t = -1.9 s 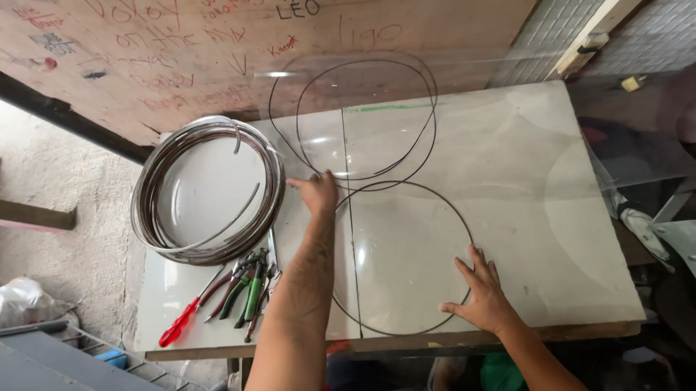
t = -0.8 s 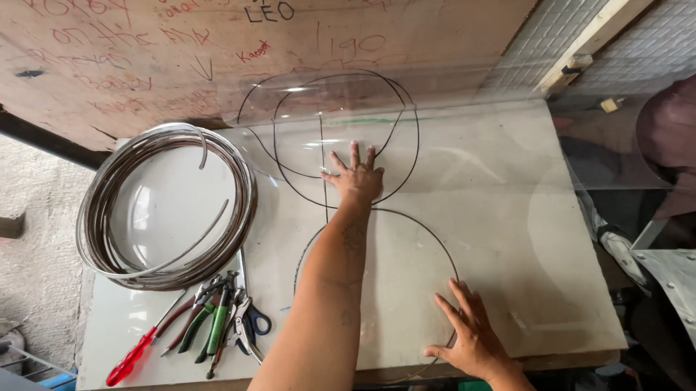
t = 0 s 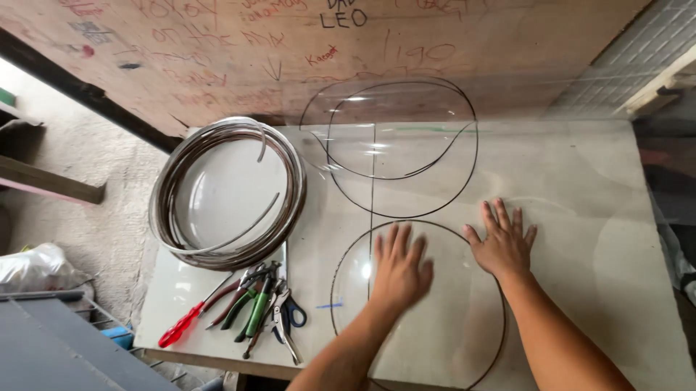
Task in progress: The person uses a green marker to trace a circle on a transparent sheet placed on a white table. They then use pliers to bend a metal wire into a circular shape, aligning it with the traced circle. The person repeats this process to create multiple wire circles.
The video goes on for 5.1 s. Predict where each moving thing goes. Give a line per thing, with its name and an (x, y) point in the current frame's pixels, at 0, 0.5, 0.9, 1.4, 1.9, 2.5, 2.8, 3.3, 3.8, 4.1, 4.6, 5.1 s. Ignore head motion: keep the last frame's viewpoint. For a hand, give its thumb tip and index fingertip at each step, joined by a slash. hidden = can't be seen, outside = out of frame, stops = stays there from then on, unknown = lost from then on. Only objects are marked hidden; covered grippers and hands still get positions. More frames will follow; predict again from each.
silver locking pliers: (283, 324) (283, 324) (283, 324) (275, 317) (357, 282) (525, 169) (530, 180) stops
transparent plastic sheet: (500, 239) (479, 221) (487, 229) (487, 229) (487, 229) (487, 229) (487, 229) (494, 239) (492, 244) (496, 245) (493, 241) (494, 240)
left hand: (426, 261)/(422, 236) (237, 311)/(221, 300) (257, 316)/(244, 302) (283, 343)/(275, 350) (352, 322)/(340, 338) (528, 198)/(510, 202) (469, 281)/(466, 267) (352, 374)/(340, 348) (349, 378)/(332, 341) (349, 382)/(330, 346) (351, 367)/(330, 333) (351, 355)/(331, 322)
right hand: (466, 226)/(485, 204) (465, 228)/(488, 206) (463, 228)/(499, 204) (471, 234)/(508, 203) (472, 240)/(507, 204) (481, 239)/(498, 206) (471, 242)/(506, 211) (509, 315)/(529, 297) (514, 362)/(535, 337) (512, 362)/(534, 338) (510, 352)/(532, 327) (505, 346)/(533, 319)

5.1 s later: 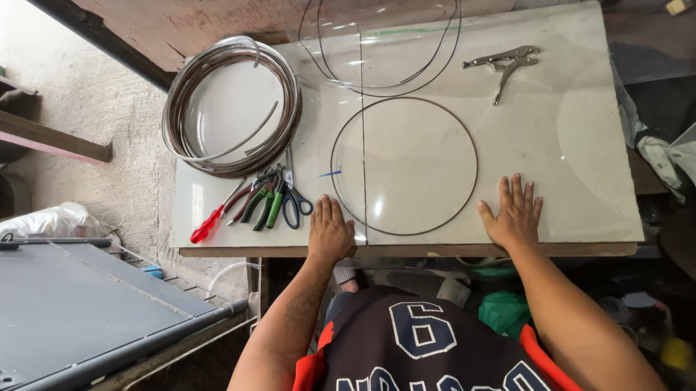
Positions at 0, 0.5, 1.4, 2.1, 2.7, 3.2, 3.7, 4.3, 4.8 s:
left hand: (352, 223)/(334, 202) (353, 221)/(335, 198) (347, 233)/(345, 214) (348, 239)/(333, 214) (346, 237)/(332, 211) (346, 232)/(332, 206) (346, 231)/(333, 206) (346, 227)/(336, 201) (346, 227)/(338, 203)
right hand: (481, 202)/(505, 181) (472, 205)/(490, 176) (455, 219)/(474, 185) (452, 224)/(472, 187) (464, 218)/(477, 183) (453, 217)/(470, 181) (453, 214)/(474, 178) (450, 212)/(469, 178) (450, 213)/(468, 179)

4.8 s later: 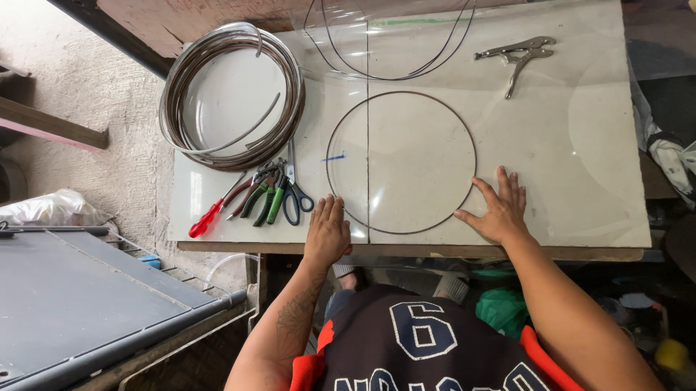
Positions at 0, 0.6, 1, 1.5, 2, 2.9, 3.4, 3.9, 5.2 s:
green marker: (276, 203) (276, 203) (276, 203) (276, 203) (276, 203) (276, 203) (276, 203) (279, 195) (328, 205)
left hand: (347, 224)/(340, 199) (347, 224)/(339, 199) (347, 224)/(339, 199) (348, 226)/(340, 199) (346, 224)/(338, 197) (345, 222)/(339, 198) (348, 224)/(339, 201) (282, 213)/(280, 211) (334, 213)/(327, 199)
right hand: (454, 213)/(473, 179) (454, 213)/(473, 178) (453, 211)/(473, 179) (454, 212)/(474, 179) (455, 215)/(475, 182) (455, 215)/(474, 183) (456, 214)/(476, 181) (454, 212)/(476, 182) (465, 201)/(485, 176)

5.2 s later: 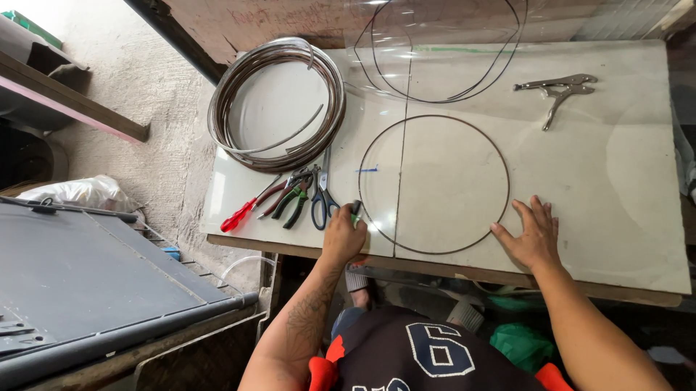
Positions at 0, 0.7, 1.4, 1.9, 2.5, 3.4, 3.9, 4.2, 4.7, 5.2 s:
green marker: (355, 215) (423, 265) (223, 164) (355, 239) (359, 248) (365, 245) stops
left hand: (361, 223)/(355, 208) (421, 269)/(425, 257) (247, 147)/(253, 156) (355, 245)/(354, 228) (361, 254)/(359, 234) stops
right hand: (492, 225)/(514, 202) (431, 273)/(437, 252) (534, 256)/(533, 268) (514, 237)/(509, 226) (469, 247)/(514, 205) (475, 237)/(511, 199) (477, 240)/(508, 201) stops

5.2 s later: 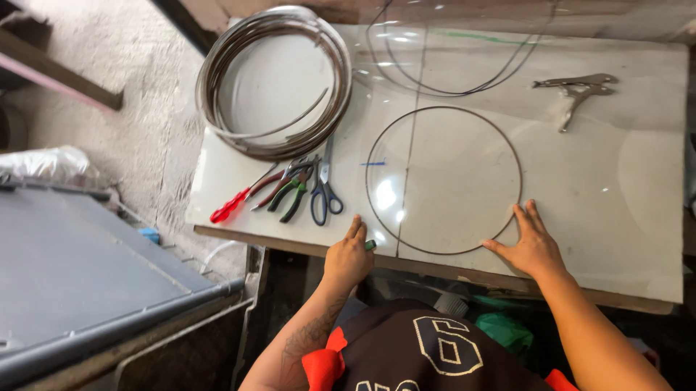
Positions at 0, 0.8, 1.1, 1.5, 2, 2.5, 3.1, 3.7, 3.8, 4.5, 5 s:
green marker: (370, 245) (388, 173) (409, 145) (463, 94) (473, 78) (471, 77) (384, 153) (502, 150) (512, 138) (551, 74) (549, 83)
left hand: (367, 253)/(363, 226) (389, 184)/(383, 166) (410, 153)/(408, 138) (453, 98)/(455, 91) (473, 80)/(474, 64) (474, 79)/(468, 67) (390, 153)/(388, 142) (488, 154)/(492, 146) (502, 140)/(500, 134) (543, 81)/(550, 51) (548, 87)/(541, 78)

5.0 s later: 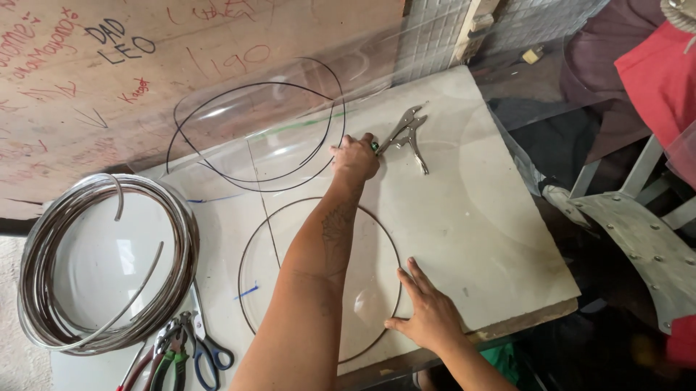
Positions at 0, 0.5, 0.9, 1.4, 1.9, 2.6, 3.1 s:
green marker: (374, 147) (379, 153) (374, 151) (364, 142) (350, 142) (187, 325) (241, 322)
left hand: (373, 152)/(367, 143) (378, 160)/(365, 151) (372, 162)/(362, 152) (372, 147)/(356, 146) (351, 152)/(345, 149) (200, 316)/(192, 302) (255, 326)/(252, 309)

